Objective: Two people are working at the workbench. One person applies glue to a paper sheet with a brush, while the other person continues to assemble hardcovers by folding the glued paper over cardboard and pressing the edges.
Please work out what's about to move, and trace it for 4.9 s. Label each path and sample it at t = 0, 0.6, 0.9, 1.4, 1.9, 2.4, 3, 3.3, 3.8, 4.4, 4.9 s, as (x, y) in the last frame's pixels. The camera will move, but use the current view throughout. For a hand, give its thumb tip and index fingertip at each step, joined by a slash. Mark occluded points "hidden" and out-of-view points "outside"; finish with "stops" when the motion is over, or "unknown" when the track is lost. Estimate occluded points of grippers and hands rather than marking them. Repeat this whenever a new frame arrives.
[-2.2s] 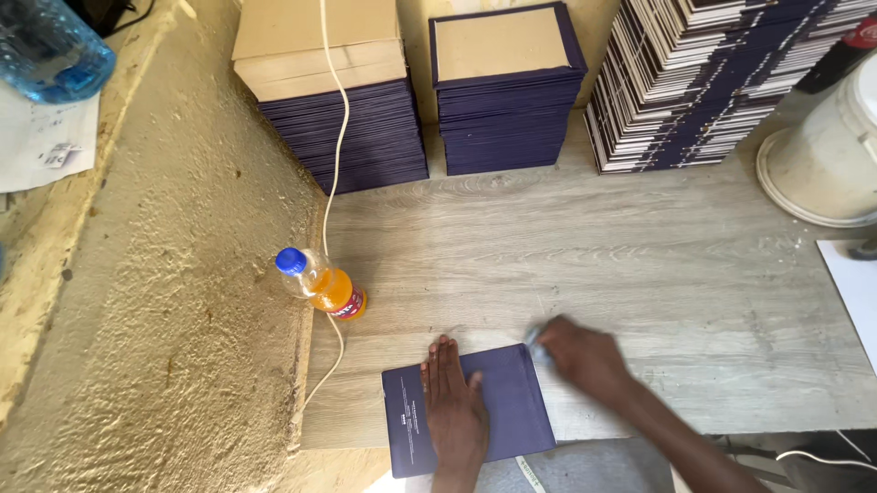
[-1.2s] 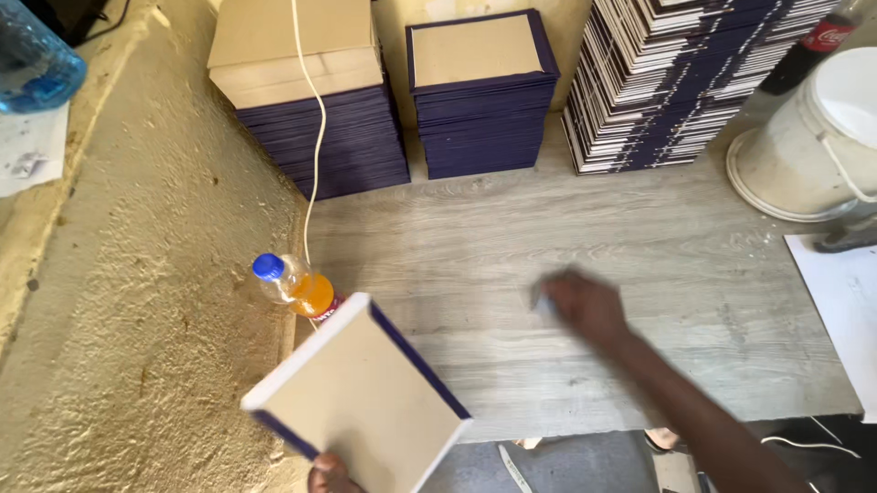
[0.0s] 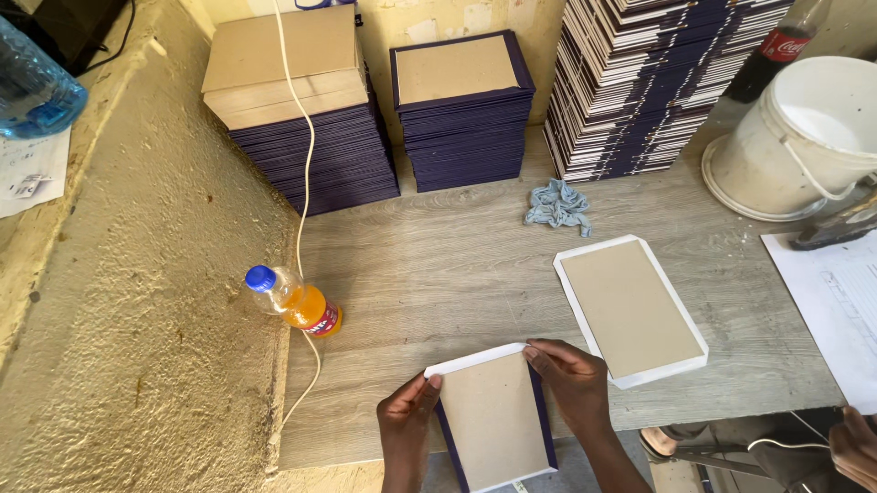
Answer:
navy hardcover board with tan inside: (493, 419) (485, 422) (498, 426) (508, 429) (500, 427) (500, 432) (468, 399) stops
light blue cloth rag: (558, 207) (558, 207) (558, 207) (558, 207) (558, 207) (558, 207) (558, 207) (558, 207) (544, 199) (494, 290) (487, 288)
left hand: (441, 386)/(443, 377) (431, 388)/(425, 375) (442, 392)/(439, 375) (440, 385)/(451, 387) (436, 394)/(443, 408) (443, 398)/(448, 397) (419, 340)/(424, 337) (423, 351)/(427, 344) (445, 365)/(436, 341) (447, 367)/(438, 343) (445, 372)/(440, 352)
right hand: (530, 363)/(530, 351) (531, 365)/(525, 367) (534, 358)/(536, 369) (552, 357)/(556, 371) (548, 360)/(553, 376) (547, 366)/(552, 382) (489, 335)/(493, 327) (475, 350)/(486, 341) (525, 230)/(523, 213) (483, 335)/(487, 340) (476, 328)/(472, 327)

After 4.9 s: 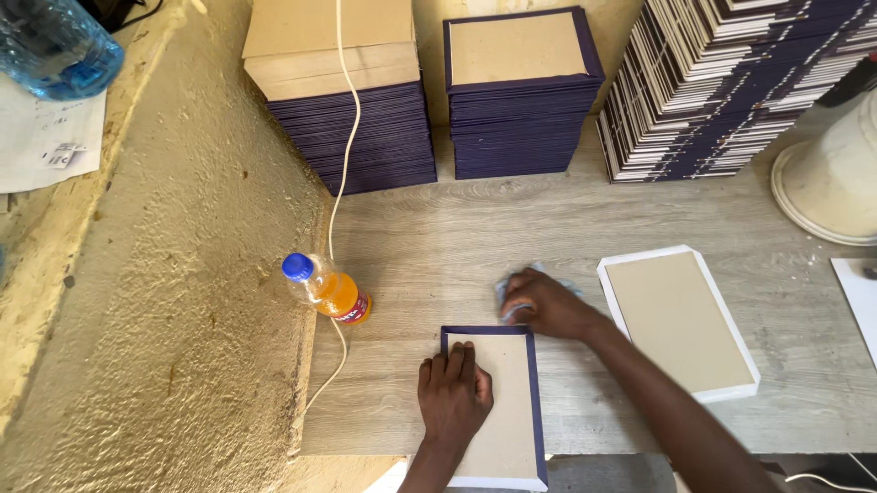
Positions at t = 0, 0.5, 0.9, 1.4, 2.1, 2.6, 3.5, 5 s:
navy hardcover board with tan inside: (492, 405) (490, 405) (487, 407) (489, 402) (540, 401) (529, 428) (513, 440) (520, 440)
light blue cloth rag: (523, 290) (463, 294) (416, 259) stops
left hand: (472, 374)/(469, 352) (475, 372)/(469, 346) (514, 417)/(510, 412) unknown
right hand: (507, 330)/(503, 329) (446, 344)/(442, 343) (415, 324)/(406, 303) (477, 374)/(469, 367) (489, 433)/(468, 441) (535, 372)/(528, 358) (544, 378)/(546, 371) (564, 376)/(563, 389)

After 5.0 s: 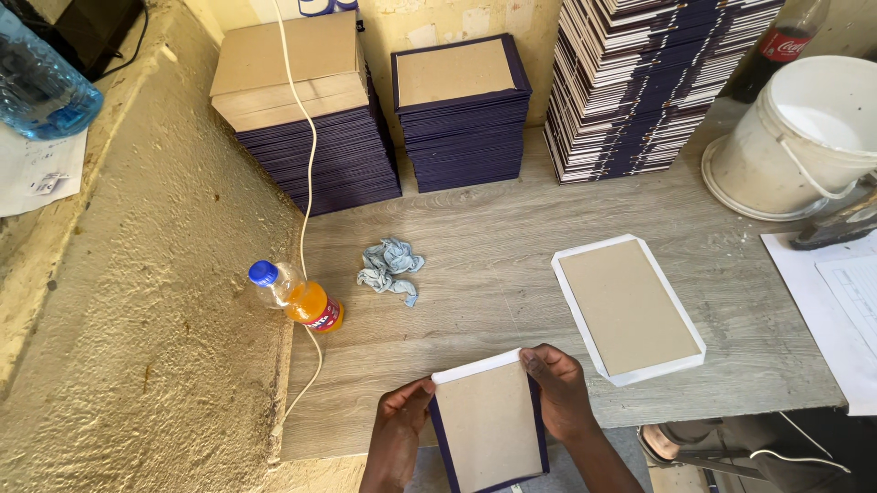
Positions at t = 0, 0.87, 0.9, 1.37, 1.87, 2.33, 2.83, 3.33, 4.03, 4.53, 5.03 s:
navy hardcover board with tan inside: (489, 423) (471, 397) (470, 399) (464, 405) (463, 404) (463, 402) (462, 400) (458, 399) (453, 69) stops
light blue cloth rag: (391, 266) (391, 266) (391, 266) (384, 263) (456, 297) (453, 286) (390, 274) stops
left hand: (434, 392)/(447, 383) (425, 356)/(433, 336) (428, 359)/(434, 334) (449, 362)/(446, 341) (446, 365)/(445, 342) (443, 371)/(444, 353) (429, 379)/(415, 356) (416, 388)/(408, 369) (404, 385)/(407, 383) (525, 386)/(528, 386) (635, 391)/(647, 377)
right hand: (528, 361)/(529, 374) (479, 346)/(482, 345) (482, 348)/(482, 343) (417, 306)/(388, 293) (509, 342)/(501, 356) (495, 338)/(485, 349) (517, 445)/(531, 451) (480, 435)/(473, 432) (492, 109)/(460, 68) (683, 337)/(679, 319) (744, 373)/(747, 357)

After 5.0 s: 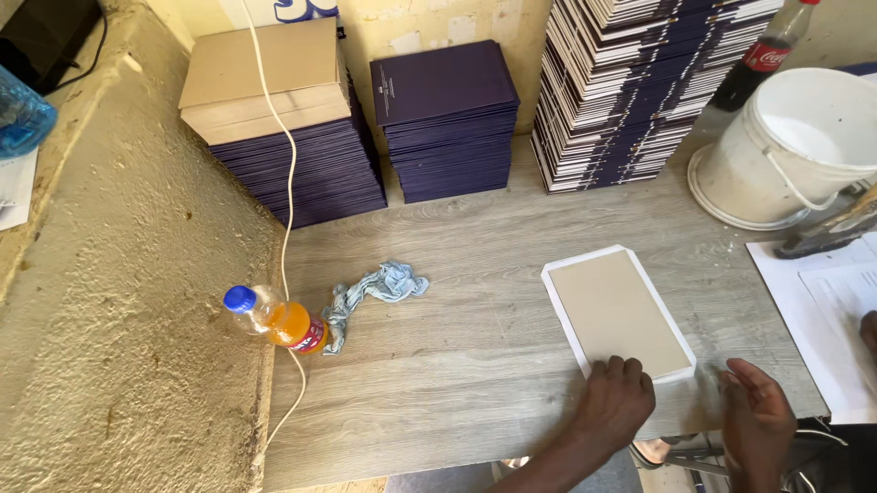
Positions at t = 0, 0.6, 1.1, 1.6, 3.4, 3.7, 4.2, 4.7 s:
navy hardcover board with tan inside: (617, 316) (600, 324) (605, 321) (600, 307) (494, 419) stops
light blue cloth rag: (375, 289) (375, 289) (375, 289) (375, 289) (397, 382) (439, 434) (492, 282) (503, 342)
left hand: (623, 404)/(634, 389) (636, 404)/(625, 405) (613, 400)/(621, 394) (541, 390)/(559, 376) (479, 478)/(476, 478) (473, 470)/(482, 463) (481, 480)/(478, 480) (479, 481)/(477, 479)
right hand: (731, 385)/(733, 369) (674, 362)/(674, 355) (705, 377)/(700, 372) (670, 378)/(656, 381) (398, 363)/(373, 347) (429, 478)/(455, 457) (495, 307)/(501, 317) (491, 312)/(491, 312)

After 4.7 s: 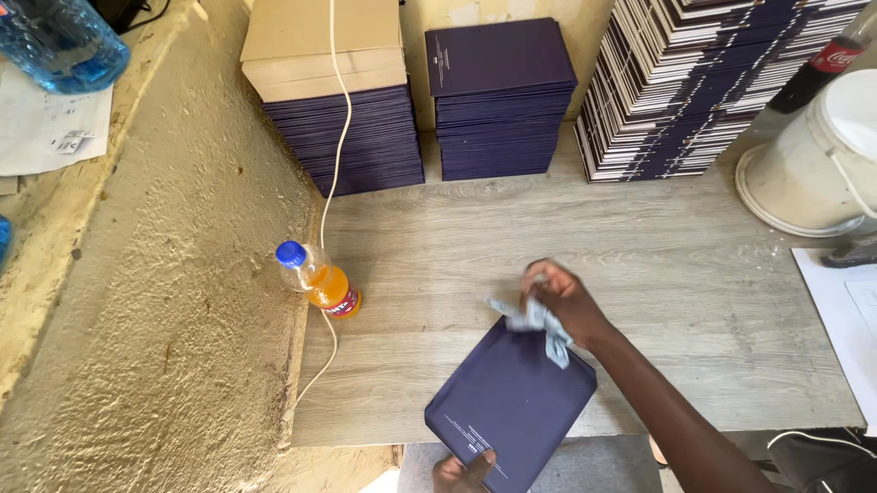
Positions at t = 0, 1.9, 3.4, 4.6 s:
navy hardcover board with tan inside: (511, 404) (515, 400) (504, 357) (508, 358)
light blue cloth rag: (536, 323) (580, 257) (580, 257) (573, 254)
left hand: (496, 458)/(493, 457) (537, 454)/(512, 443) (457, 336)/(460, 319) (478, 347)/(483, 321)
right hand: (527, 292)/(526, 292) (570, 443)/(554, 416) (482, 345)/(496, 315) (571, 260)/(580, 241)

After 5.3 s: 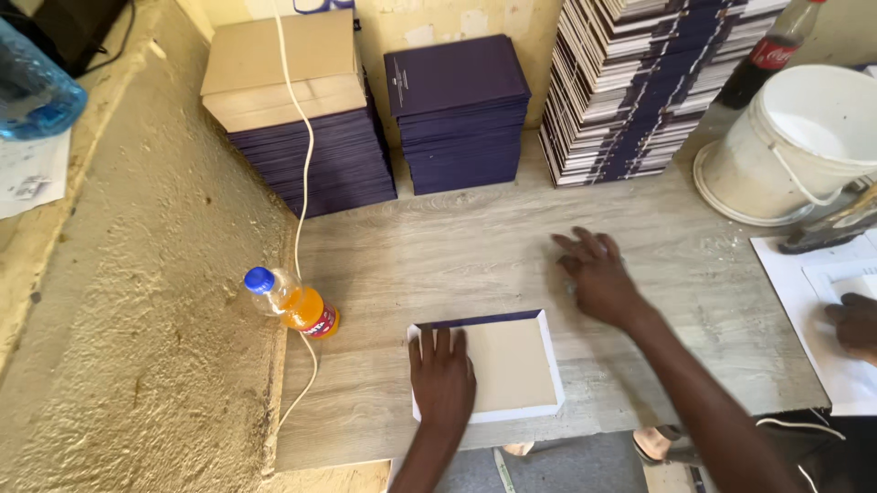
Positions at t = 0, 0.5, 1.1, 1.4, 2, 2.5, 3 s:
navy hardcover board with tan inside: (484, 367) (457, 407) (505, 412) (494, 367) stops
light blue cloth rag: (571, 275) (571, 276) (571, 276) (571, 276) (571, 276) (571, 276) (491, 313)
left hand: (461, 361)/(459, 338) (483, 475)/(459, 449) (453, 409)/(450, 387) (445, 349)/(441, 330) (470, 345)/(456, 315) (466, 358)/(464, 328) (466, 359)/(470, 329)
right hand: (585, 296)/(563, 273) (522, 355)/(539, 360) (555, 396)/(554, 388) (536, 353)/(538, 329) (484, 357)/(478, 341) (492, 355)/(503, 349) (489, 334)/(489, 329)

